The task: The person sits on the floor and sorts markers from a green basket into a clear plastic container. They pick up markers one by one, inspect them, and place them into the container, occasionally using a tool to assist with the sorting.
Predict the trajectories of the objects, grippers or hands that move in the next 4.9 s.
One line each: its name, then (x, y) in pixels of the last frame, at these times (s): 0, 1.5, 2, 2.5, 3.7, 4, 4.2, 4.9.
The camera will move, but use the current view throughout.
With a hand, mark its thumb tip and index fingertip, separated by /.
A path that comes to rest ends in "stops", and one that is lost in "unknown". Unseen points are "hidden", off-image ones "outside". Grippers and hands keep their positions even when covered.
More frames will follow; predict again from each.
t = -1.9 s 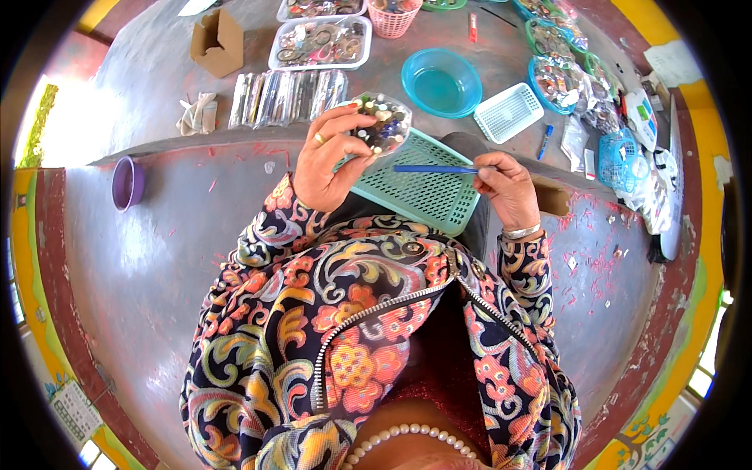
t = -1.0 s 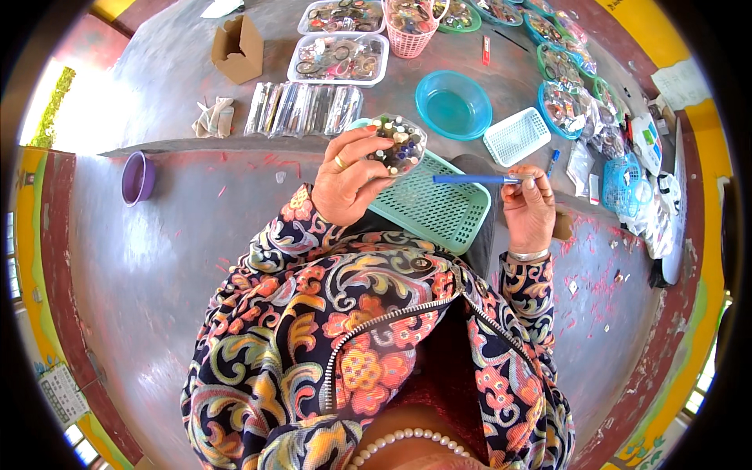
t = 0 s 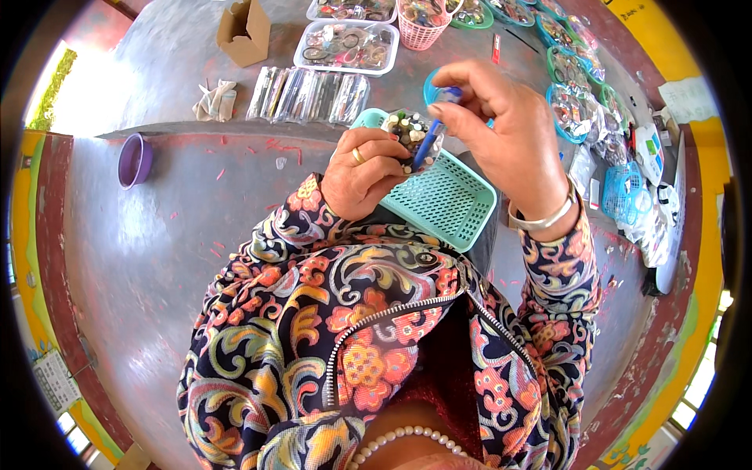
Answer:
blue pen: (434, 129) (481, 128) (473, 147) (466, 152) (452, 209) (451, 221) (450, 218) (448, 228)
clear bag of pens: (410, 140) (412, 148) (412, 154) (405, 155) (295, 107) (314, 107) (321, 105) (319, 98)
clear bag of pens: (315, 96) (315, 96) (315, 96) (315, 96) (315, 96) (315, 96) (315, 96) (274, 93)
left hand: (398, 179)/(400, 169) (396, 180)/(397, 175) (405, 192)/(420, 151) (408, 202)/(393, 116) (295, 99)/(285, 90) (320, 101)/(292, 98) (326, 91)/(310, 78) (291, 107)/(258, 99)
right hand: (439, 112)/(443, 90) (513, 130)/(531, 113) (494, 155)/(509, 140) (486, 163)/(500, 149) (498, 191)/(497, 185) (498, 203)/(497, 196) (495, 199)/(494, 193) (494, 209)/(495, 201)

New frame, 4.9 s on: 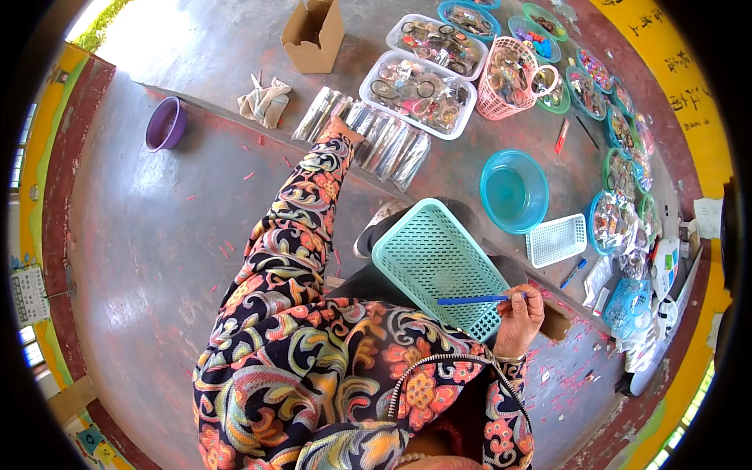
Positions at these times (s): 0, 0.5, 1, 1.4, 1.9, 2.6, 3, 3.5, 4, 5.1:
blue pen: (475, 300) (475, 293) (472, 277) (466, 273) (541, 307) (517, 303) (523, 303) (521, 290) (516, 267) (502, 285)
clear bag of pens: (356, 125) (356, 117) (365, 99) (492, 224) (485, 266) (479, 269) (483, 260) (484, 256) (482, 242) (477, 260)
left hand: (363, 141)/(334, 121) (362, 135)/(345, 120) (359, 130)/(347, 93) (466, 223)/(497, 187) (449, 276)/(466, 236) (445, 281)/(469, 244) (449, 279)/(468, 233) (457, 279)/(470, 230) (455, 267)/(469, 216) (455, 283)/(459, 273)
right hand: (517, 294)/(520, 288) (516, 288)/(517, 283) (507, 269)/(508, 264) (499, 266)/(500, 260) (588, 328)/(593, 311) (536, 316)/(549, 305) (551, 318)/(564, 308) (548, 302)/(556, 290) (537, 275)/(546, 263) (524, 294)/(533, 279)

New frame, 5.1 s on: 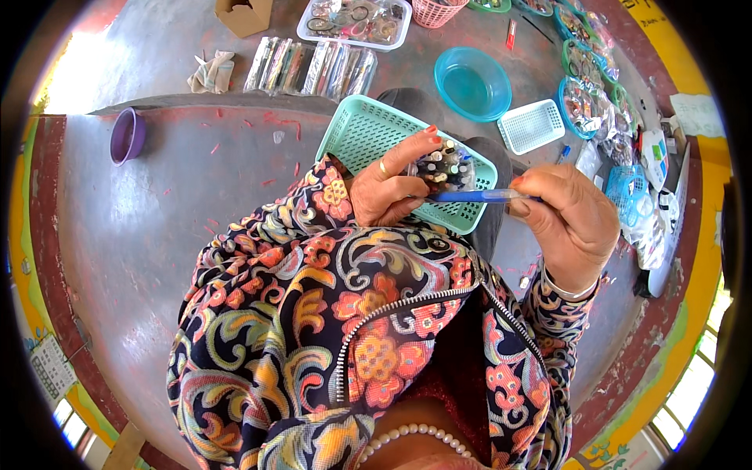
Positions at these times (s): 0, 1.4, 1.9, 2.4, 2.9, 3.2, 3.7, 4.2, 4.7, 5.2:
blue pen: (479, 196) (499, 157) (494, 148) (495, 150) (474, 150) (471, 153) hidden hidden hidden hidden
clear bag of pens: (442, 168) (451, 142) (453, 142) (453, 142) (453, 144) (452, 144) (455, 143) (452, 138) (448, 143) (433, 137)
left hand: (424, 203)/(423, 190) (427, 180)/(442, 147) (429, 180)/(445, 146) (436, 180)/(444, 147) (438, 182)/(449, 148) (436, 181)/(446, 145) (438, 183)/(444, 149) (438, 175)/(441, 140) (437, 184)/(433, 113) (434, 179)/(423, 108)
right hand: (513, 203)/(520, 181) (537, 144)/(538, 131) (547, 126)/(539, 116) (534, 134)/(535, 121) (486, 143)/(485, 133) (473, 158)/(470, 145) (465, 170)/(464, 156) (464, 182)/(464, 157) (458, 178)/(454, 163) (491, 174)/(520, 148)

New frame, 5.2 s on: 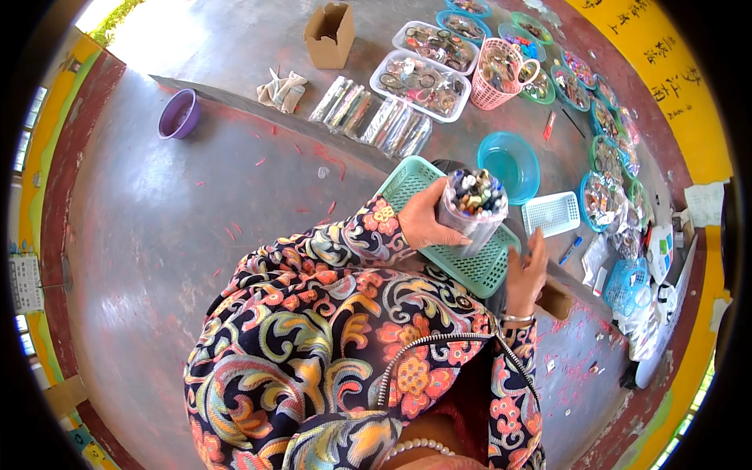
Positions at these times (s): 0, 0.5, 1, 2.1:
clear bag of pens: (472, 208) (350, 125) (342, 113) (358, 120)
mint green rectangular basket: (450, 229) (436, 227) (431, 250) (563, 209)
left hand: (465, 243)/(468, 182) (349, 117)/(344, 110) (350, 119)/(328, 103) (354, 152)/(355, 147)
right hand: (509, 250)/(538, 231) (501, 263)/(511, 248) (503, 283)/(513, 266) (530, 231)/(538, 242)

